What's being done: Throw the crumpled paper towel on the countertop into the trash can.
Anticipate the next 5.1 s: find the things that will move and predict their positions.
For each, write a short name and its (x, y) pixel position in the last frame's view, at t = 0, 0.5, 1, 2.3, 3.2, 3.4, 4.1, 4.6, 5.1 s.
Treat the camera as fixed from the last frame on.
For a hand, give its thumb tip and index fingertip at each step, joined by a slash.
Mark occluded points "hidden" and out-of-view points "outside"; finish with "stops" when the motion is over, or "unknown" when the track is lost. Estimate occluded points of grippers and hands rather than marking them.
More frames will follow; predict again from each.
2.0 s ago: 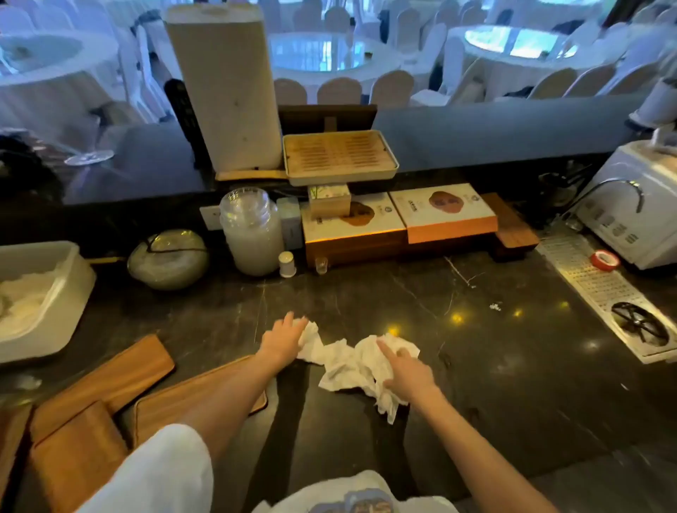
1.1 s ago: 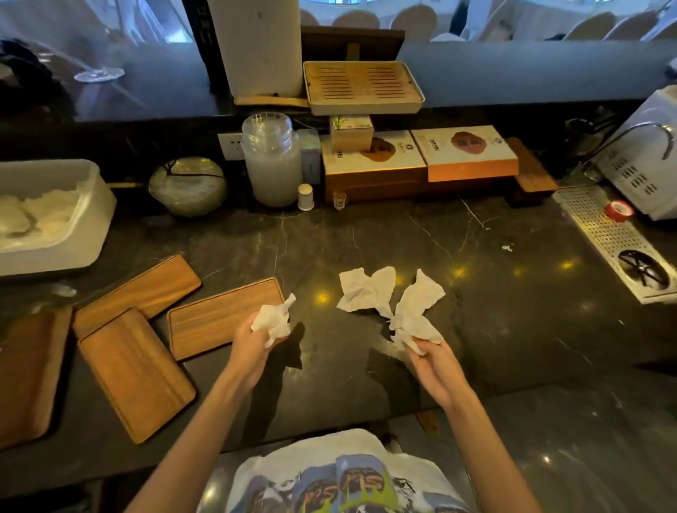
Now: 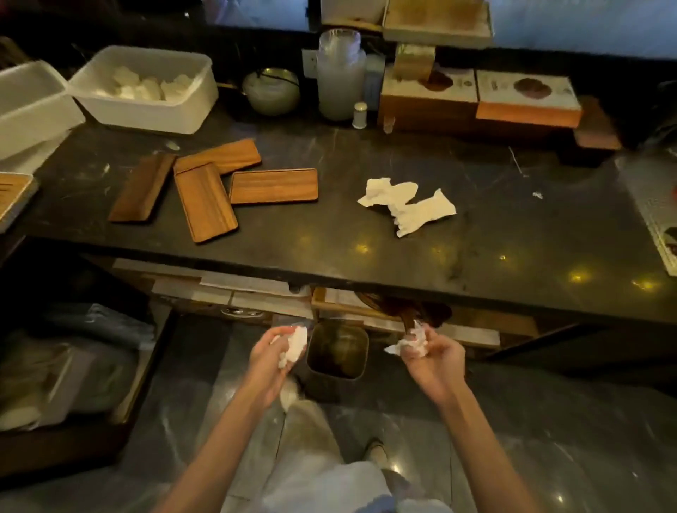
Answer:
crumpled white paper towel: (294, 345) (296, 357) (308, 359) hidden hidden hidden hidden hidden hidden
crumpled white paper towel: (410, 342) (404, 387) (360, 378) (337, 363) hidden hidden hidden hidden hidden
crumpled white paper towel: (387, 194) (387, 194) (387, 194) (387, 194) (387, 194) (387, 194) (387, 194) (394, 192) (386, 207)
crumpled white paper towel: (422, 213) (422, 213) (422, 213) (422, 213) (422, 213) (422, 213) (422, 213) (420, 218) (416, 229)
left hand: (288, 342)/(296, 332) (294, 365)/(297, 341) (312, 361)/(315, 357) (326, 361)/(332, 341) (359, 336)/(355, 303) (371, 314)/(365, 278) (355, 200)/(356, 177) (386, 189)/(391, 178) (384, 201)/(389, 193)
right hand: (419, 347)/(425, 334) (405, 395)/(402, 375) (357, 373)/(362, 366) (338, 370)/(349, 347) (414, 351)/(421, 316) (445, 318)/(447, 279) (420, 207)/(438, 188) (413, 207)/(426, 194) (425, 209)/(424, 199)

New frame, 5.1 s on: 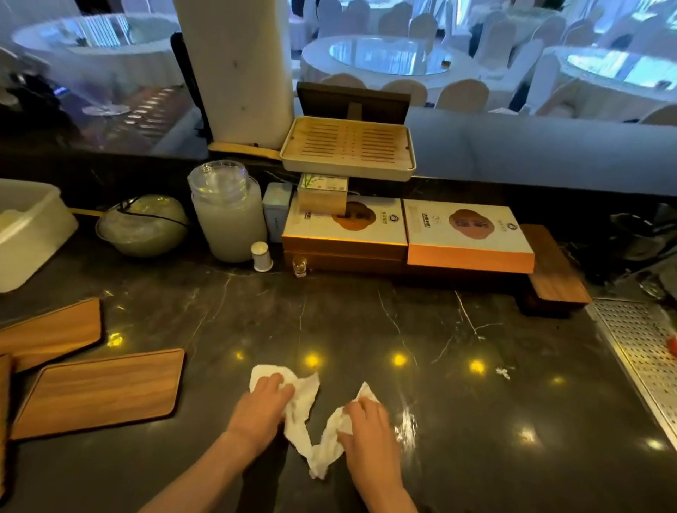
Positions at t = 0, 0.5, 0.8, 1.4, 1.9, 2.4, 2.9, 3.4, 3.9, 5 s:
crumpled white paper towel: (294, 397) (285, 259) (287, 121) (227, 88) outside hidden outside outside outside hidden
crumpled white paper towel: (341, 428) (352, 285) (378, 120) (405, 111) (285, 290) hidden outside outside outside hidden
left hand: (280, 408)/(292, 388) (287, 272)/(276, 258) (270, 115)/(288, 70) outside/(224, 18) outside unknown
right hand: (343, 425)/(343, 402) (357, 274)/(355, 261) (404, 99)/(381, 81) (392, 88)/(393, 43) unknown

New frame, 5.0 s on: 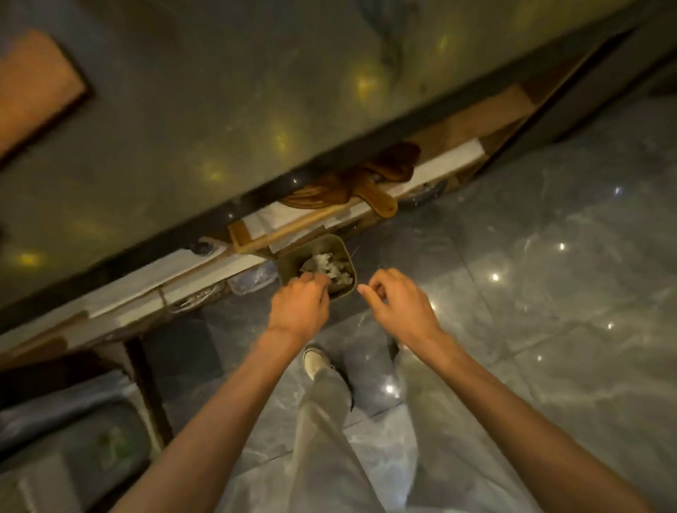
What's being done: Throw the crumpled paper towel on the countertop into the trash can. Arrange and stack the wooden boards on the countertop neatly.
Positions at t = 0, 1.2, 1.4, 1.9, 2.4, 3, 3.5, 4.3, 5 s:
light brown wooden board: (26, 90) (26, 90) (26, 90) (27, 120) (72, 134) (250, 39) (262, 28) outside outside
left hand: (326, 287)/(327, 282) outside outside outside outside (160, 26)/(125, 3) (224, 57)/(193, 16) outside outside

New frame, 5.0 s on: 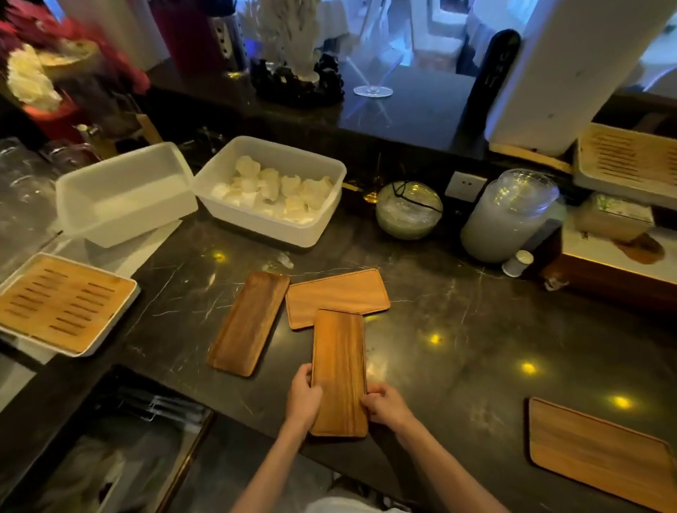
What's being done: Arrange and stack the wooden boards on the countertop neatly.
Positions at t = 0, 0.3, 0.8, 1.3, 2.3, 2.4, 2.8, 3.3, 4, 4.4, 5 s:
streaked brown wooden board: (340, 372) (426, 392) (580, 478) (586, 444) (576, 442) (577, 441) (605, 447) (605, 447) (605, 447) hidden hidden
golden brown wooden board: (337, 296) (337, 296) (337, 296) (337, 296) (337, 296) (337, 296) (337, 296) (337, 298) (462, 389) (578, 437) (571, 434)
left hand: (325, 378)/(323, 366) (411, 374)/(415, 360) (578, 447)/(557, 462) (567, 449)/(559, 436) (539, 431)/(525, 415) (512, 417)/(505, 408) (359, 338)/(362, 331) (302, 309)/(289, 299) (407, 379)/(406, 364) (542, 416)/(534, 399) (562, 432)/(548, 420)
right hand: (362, 399)/(360, 395) (455, 406)/(449, 401) (672, 512)/(661, 496) outside outside outside (449, 353)/(442, 346) (371, 304)/(377, 290) (539, 407)/(541, 387) outside outside

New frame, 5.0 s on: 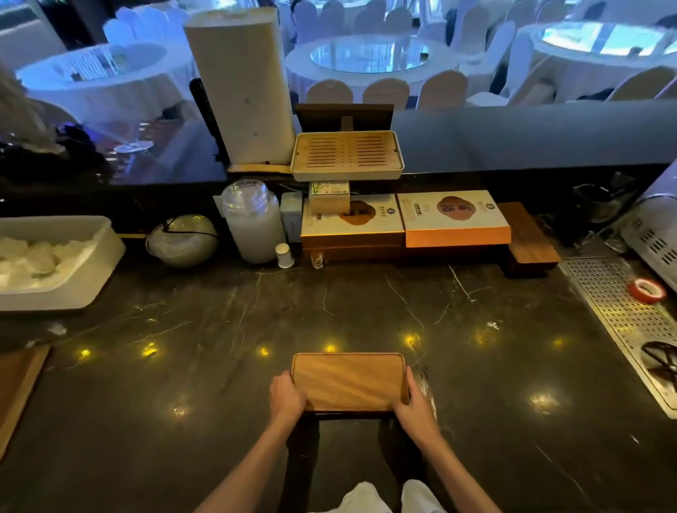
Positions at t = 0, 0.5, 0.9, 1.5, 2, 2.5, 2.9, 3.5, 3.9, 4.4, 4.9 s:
golden brown wooden board: (349, 382) (350, 382) (369, 377) (369, 377) (369, 377) (369, 377) (369, 377) (369, 377) hidden hidden hidden
dark brown wooden board: (17, 391) (17, 391) (17, 391) (12, 406) (42, 403) (172, 393) (260, 352) (358, 382) (348, 381) (349, 385) (353, 384)
left hand: (304, 383)/(298, 378) (307, 393)/(301, 379) (246, 391)/(242, 369) outside outside (136, 399)/(150, 406) (221, 335)/(255, 334) (308, 351)/(315, 351) (295, 360)/(295, 369) (294, 371)/(300, 381) (311, 381)/(297, 378)
right hand: (389, 397)/(406, 365) (388, 398)/(406, 364) (308, 367)/(304, 352) (30, 414)/(42, 397) (19, 433)/(40, 410) (150, 397)/(157, 391) (281, 379)/(263, 354) (425, 397)/(429, 368) (404, 378)/(405, 349) (399, 374)/(402, 352) (392, 375)/(411, 364)

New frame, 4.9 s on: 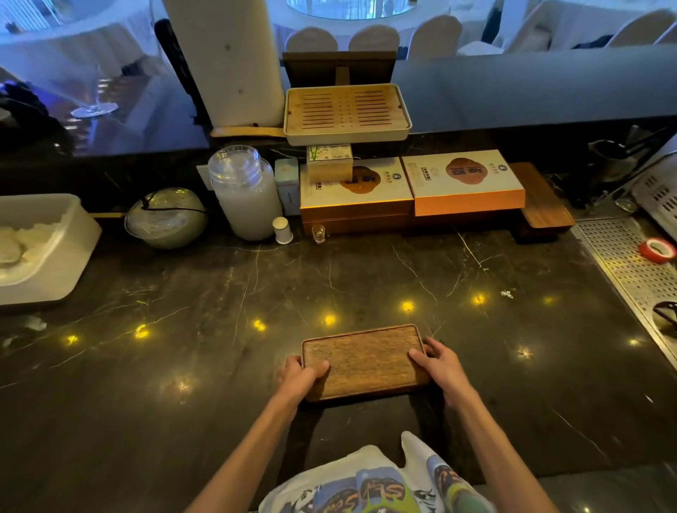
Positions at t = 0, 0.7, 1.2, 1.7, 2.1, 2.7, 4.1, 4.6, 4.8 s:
light brown wooden board: hidden (364, 340) (360, 340) (349, 346) (350, 352) (362, 340) hidden hidden hidden
streaked brown wooden board: hidden (364, 347) (360, 345) (350, 353) (351, 358) (362, 345) hidden hidden hidden
golden brown wooden board: hidden (365, 352) (363, 351) (352, 360) (352, 365) (363, 352) hidden hidden hidden
dark brown wooden board: (366, 362) (364, 362) (357, 360) (348, 364) (349, 372) (361, 362) (341, 441) outside outside
left hand: (326, 364)/(310, 362) (329, 367)/(332, 337) (337, 366)/(336, 336) (361, 368)/(358, 341) (360, 373)/(358, 346) (328, 368)/(316, 343) (306, 399)/(318, 401) outside/(440, 509) outside/(439, 489)
right hand: (410, 352)/(427, 339) (392, 367)/(396, 337) (367, 369)/(382, 339) (366, 368)/(376, 344) (367, 370)/(375, 349) (392, 362)/(402, 333) (345, 455)/(363, 397) (478, 448)/(437, 405) outside

